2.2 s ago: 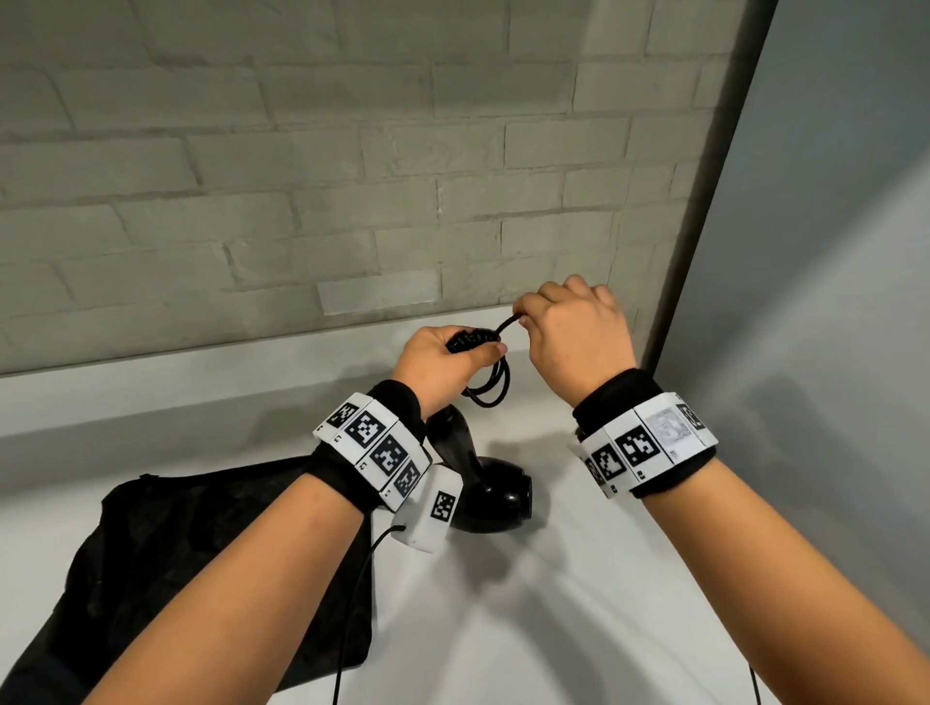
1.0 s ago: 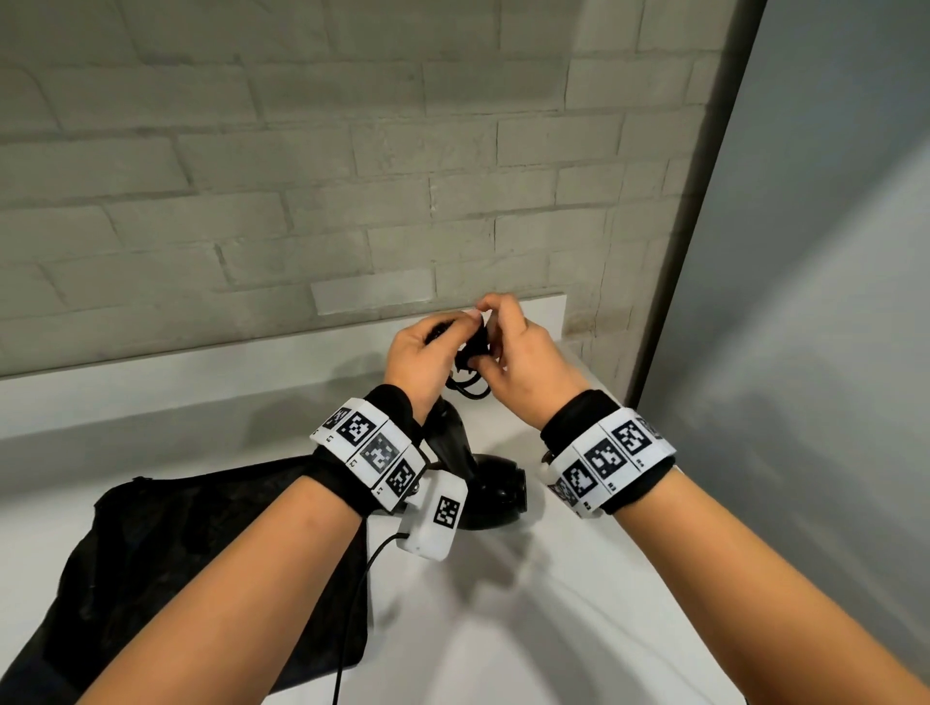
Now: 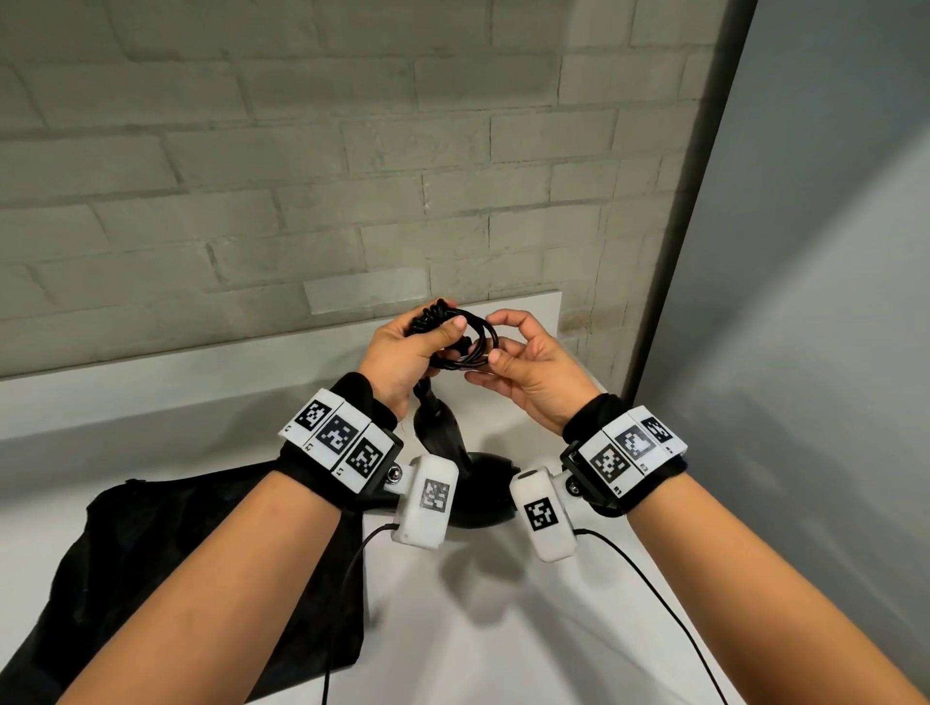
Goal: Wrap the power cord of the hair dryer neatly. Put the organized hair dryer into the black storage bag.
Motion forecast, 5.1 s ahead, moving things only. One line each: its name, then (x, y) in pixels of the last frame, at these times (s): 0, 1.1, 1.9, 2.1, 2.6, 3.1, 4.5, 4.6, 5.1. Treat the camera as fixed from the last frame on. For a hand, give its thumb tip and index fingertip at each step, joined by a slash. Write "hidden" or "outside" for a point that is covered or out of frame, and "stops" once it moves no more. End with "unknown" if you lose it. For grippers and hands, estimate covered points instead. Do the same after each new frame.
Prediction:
black hair dryer with power cord: (472, 477) (464, 479) (458, 486) (484, 466) (552, 443) (566, 454) (556, 457) stops
left hand: (465, 317)/(460, 307) (460, 353)/(425, 300) (472, 384)/(433, 341) (455, 389)/(409, 360) (473, 482)/(436, 489) (488, 538)/(449, 505) (185, 536)/(197, 473) (186, 539)/(203, 474) (211, 478)/(250, 465)
right hand: (477, 351)/(489, 322) (475, 446)/(464, 404) (490, 531)/(476, 461) (515, 515)/(515, 449) (594, 493)/(581, 424) (615, 486)/(588, 424) (304, 486)/(299, 456) (297, 500)/(296, 465) (356, 425)/(357, 402)

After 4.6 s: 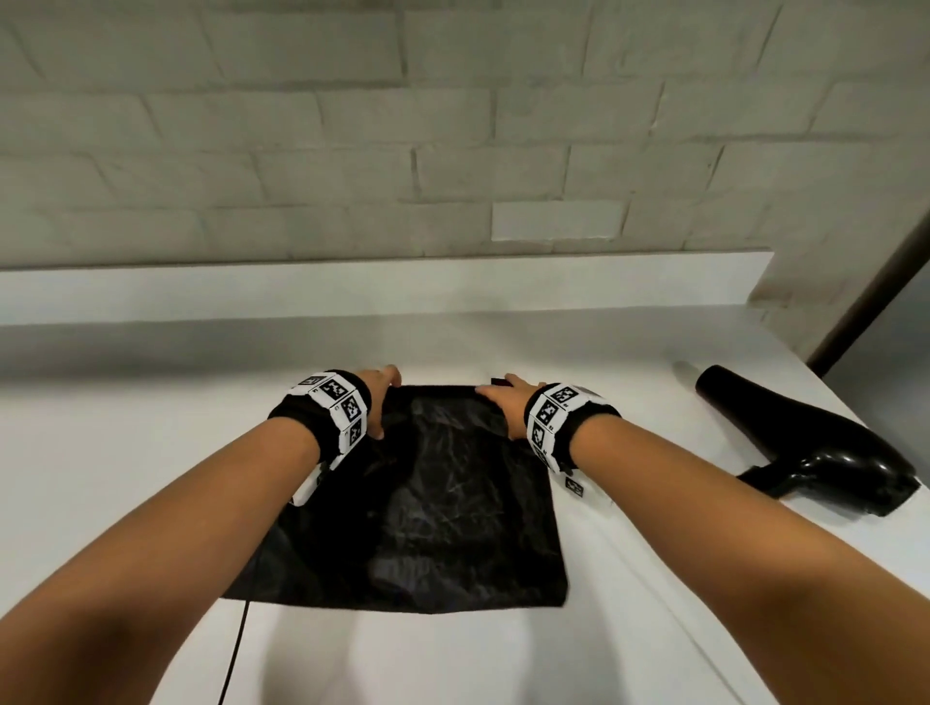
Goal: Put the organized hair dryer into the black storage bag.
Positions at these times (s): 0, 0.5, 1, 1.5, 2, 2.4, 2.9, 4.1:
black storage bag: (421, 500) (461, 482) (501, 475) (542, 383) (551, 385) (551, 408) (581, 425) (548, 441)
left hand: (378, 443)/(388, 385) (410, 392)/(441, 386) (455, 359)/(441, 347) (441, 343)/(484, 317) (449, 373)/(474, 345) (444, 354)/(435, 357) (487, 453)/(530, 412) (445, 442)/(459, 389)
right hand: (484, 430)/(476, 394) (551, 367)/(545, 341) (560, 356)/(540, 343) (636, 338)/(594, 318) (601, 354)/(615, 350) (633, 379)/(590, 386) (634, 381)/(644, 348) (637, 384)/(644, 357)

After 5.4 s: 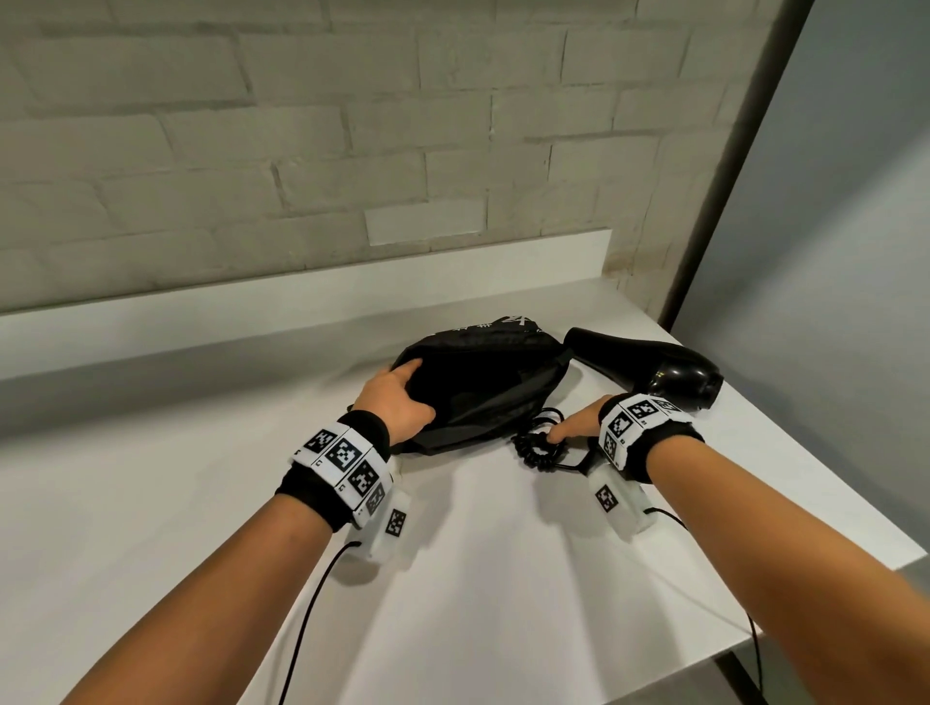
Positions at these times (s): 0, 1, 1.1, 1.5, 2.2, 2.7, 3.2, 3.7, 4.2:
black hair dryer with power cord: (657, 369) (681, 276) (682, 234) (625, 175) (608, 262) (646, 261) (666, 253) (686, 244) (693, 255)
black storage bag: (480, 385) (469, 386) (475, 385) (515, 416) (526, 397) (536, 401) (539, 379) (536, 371) (556, 370)
left hand: (424, 410)/(417, 356) (405, 398)/(416, 354) (413, 399)/(428, 357) (452, 403)/(493, 384) (443, 371)/(472, 340) (489, 376)/(494, 351) (487, 287)/(508, 265) (491, 279)/(511, 264) (577, 337)/(584, 250)
right hand: (556, 444)/(588, 433) (613, 363)/(631, 351) (613, 341)/(627, 322) (558, 347)/(552, 325) (604, 392)/(572, 377) (586, 347)/(595, 304) (588, 355)/(583, 314) (583, 358)/(576, 325) (592, 354)/(569, 321)

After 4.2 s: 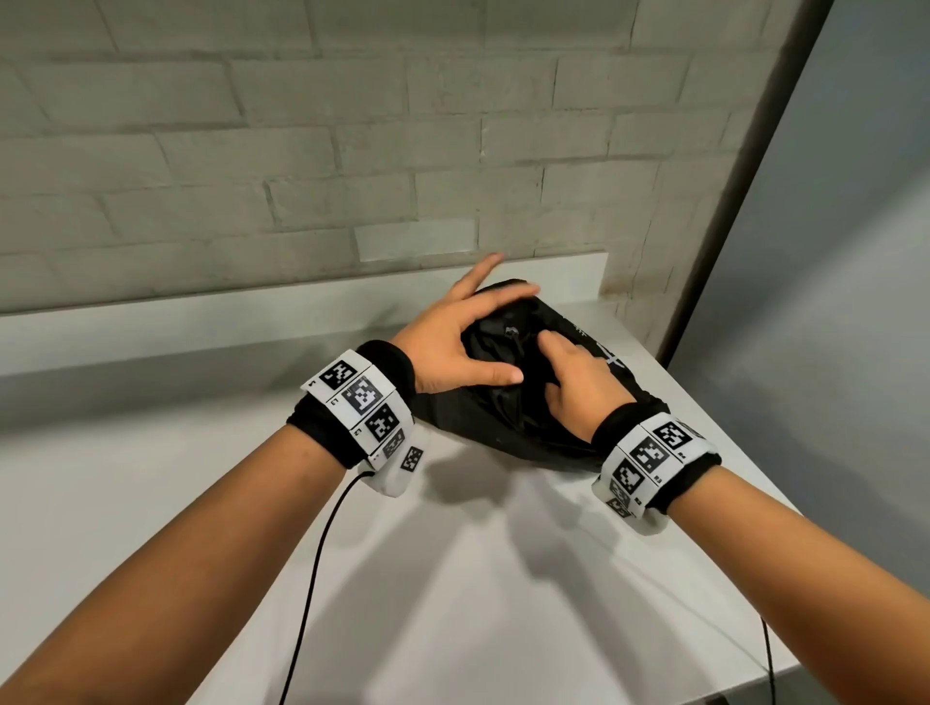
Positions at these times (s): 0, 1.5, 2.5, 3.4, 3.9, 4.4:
black storage bag: (509, 403) (503, 380) (487, 385) (443, 420) (445, 424) (469, 395)
left hand: (522, 372)/(536, 284) (437, 311)/(440, 305) (395, 303)/(400, 293) (412, 346)/(423, 335) (422, 340)/(429, 351) (419, 314)/(416, 327)
right hand: (552, 387)/(533, 351) (652, 298)/(661, 289) (668, 329)/(682, 319) (400, 334)/(382, 305) (401, 316)/(412, 315) (542, 314)/(546, 319)

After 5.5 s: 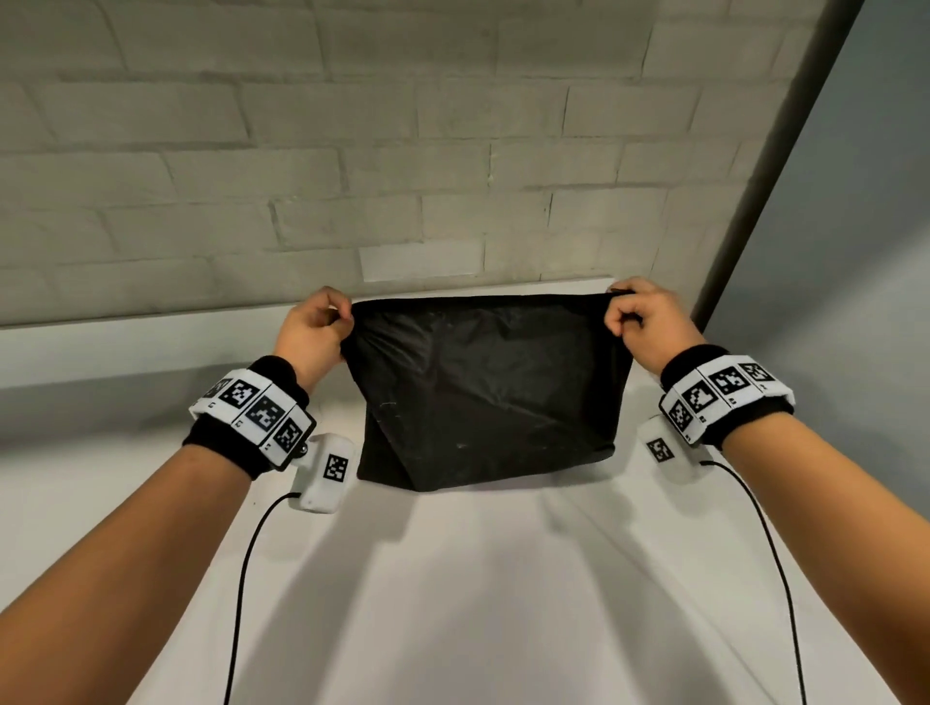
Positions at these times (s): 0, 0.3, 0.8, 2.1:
black storage bag: (484, 390) (485, 378) (479, 381) (483, 366)
left hand: (344, 328)/(353, 321) (349, 319)/(376, 304) (376, 334)/(388, 321) (395, 339)/(398, 324)
right hand: (635, 327)/(608, 335) (614, 296)/(586, 299) (573, 303)/(556, 304) (553, 325)/(541, 312)

